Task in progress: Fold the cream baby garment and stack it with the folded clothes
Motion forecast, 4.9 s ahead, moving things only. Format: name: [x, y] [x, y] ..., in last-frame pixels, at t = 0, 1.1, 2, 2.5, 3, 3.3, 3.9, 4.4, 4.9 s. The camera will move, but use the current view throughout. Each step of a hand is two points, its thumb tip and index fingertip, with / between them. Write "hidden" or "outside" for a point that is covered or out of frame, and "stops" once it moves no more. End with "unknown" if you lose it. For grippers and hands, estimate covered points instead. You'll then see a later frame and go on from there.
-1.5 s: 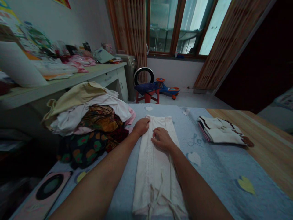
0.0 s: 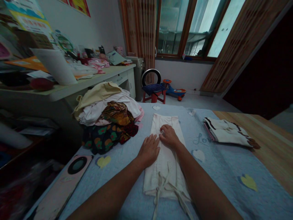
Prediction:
left hand: [159, 148]/[160, 139] [161, 153]/[163, 144] [159, 159]/[160, 155] [159, 173]/[161, 162] [160, 173]/[164, 164] [160, 175]/[160, 176] [158, 202]/[163, 182] [156, 196]/[162, 185] [160, 201]/[161, 190]
right hand: [161, 135]/[160, 131] [177, 145]/[174, 143] [174, 157]/[172, 152] [170, 166]/[171, 155] [170, 170]/[168, 159] [175, 168]/[173, 166] [179, 186]/[180, 185] [182, 204]/[177, 194] [182, 194]/[177, 190]

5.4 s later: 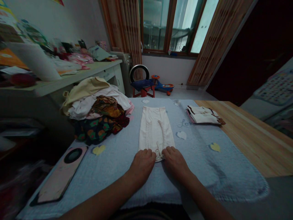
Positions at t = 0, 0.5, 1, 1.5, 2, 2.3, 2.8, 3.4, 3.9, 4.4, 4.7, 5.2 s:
cream baby garment with ties: [156, 133] [155, 133] [155, 130] [156, 125] [156, 124] stops
left hand: [150, 159]/[152, 160] [145, 159]/[151, 158] [146, 153]/[153, 151] [151, 131]/[152, 131] [148, 125]/[143, 116] [148, 126]/[147, 118] [150, 125]/[154, 120] [161, 137]/[162, 126] [159, 135]/[159, 126] [156, 132]/[157, 125] stops
right hand: [167, 157]/[164, 157] [171, 156]/[164, 157] [173, 153]/[165, 151] [168, 133]/[166, 133] [165, 126]/[165, 119] [167, 124]/[167, 118] [170, 122]/[170, 118] [162, 126]/[160, 125] [161, 126]/[157, 122] [159, 131]/[157, 123] stops

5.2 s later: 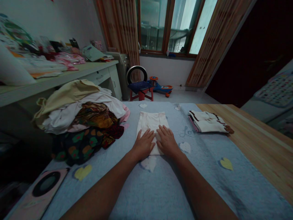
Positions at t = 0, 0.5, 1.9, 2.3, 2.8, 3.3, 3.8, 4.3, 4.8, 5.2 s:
left hand: [154, 143]/[156, 135] [153, 143]/[154, 133] [153, 142]/[154, 133] [152, 142]/[154, 133] [152, 141]/[152, 132] [149, 138]/[151, 130] [153, 143]/[153, 135] stops

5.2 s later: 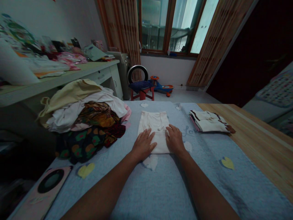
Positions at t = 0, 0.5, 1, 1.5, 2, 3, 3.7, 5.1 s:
left hand: [155, 144]/[154, 134] [155, 143]/[154, 133] [155, 143]/[152, 131] [155, 142]/[150, 130] [155, 142]/[150, 130] [150, 138]/[151, 134] [152, 138]/[152, 137] [150, 139]/[151, 133]
right hand: [168, 134]/[166, 128] [161, 137]/[158, 132] [161, 136]/[158, 131] [163, 134]/[161, 128] [165, 134]/[161, 129] [167, 135]/[164, 136] [161, 134]/[160, 130] [159, 135]/[161, 127]

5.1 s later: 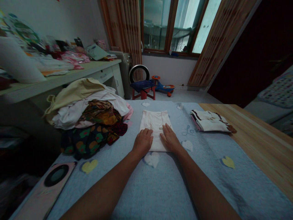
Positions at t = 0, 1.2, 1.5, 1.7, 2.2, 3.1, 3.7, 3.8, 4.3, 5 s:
left hand: [152, 137]/[153, 132] [155, 140]/[152, 130] [155, 140]/[152, 130] [155, 140]/[152, 129] [155, 139]/[151, 129] [154, 140]/[156, 132] [157, 144]/[157, 133] [157, 145]/[157, 134] stops
right hand: [161, 134]/[162, 126] [166, 134]/[167, 127] [168, 133]/[168, 125] [162, 134]/[160, 127] [157, 136]/[158, 128] [161, 136]/[162, 128] [161, 136]/[162, 127] [161, 137]/[162, 126] [157, 138]/[156, 138] [159, 139]/[157, 130]

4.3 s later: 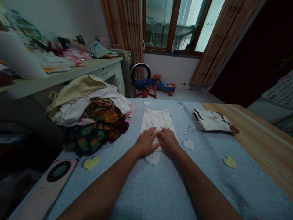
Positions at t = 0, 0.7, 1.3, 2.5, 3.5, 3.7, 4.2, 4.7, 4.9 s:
right hand: [158, 136]/[158, 137] [160, 138]/[158, 129] [163, 135]/[162, 131] [169, 132]/[168, 131] [165, 137]/[164, 134] [165, 150]/[163, 136] [171, 147]/[163, 137] [176, 146]/[169, 139] [177, 145]/[170, 138]

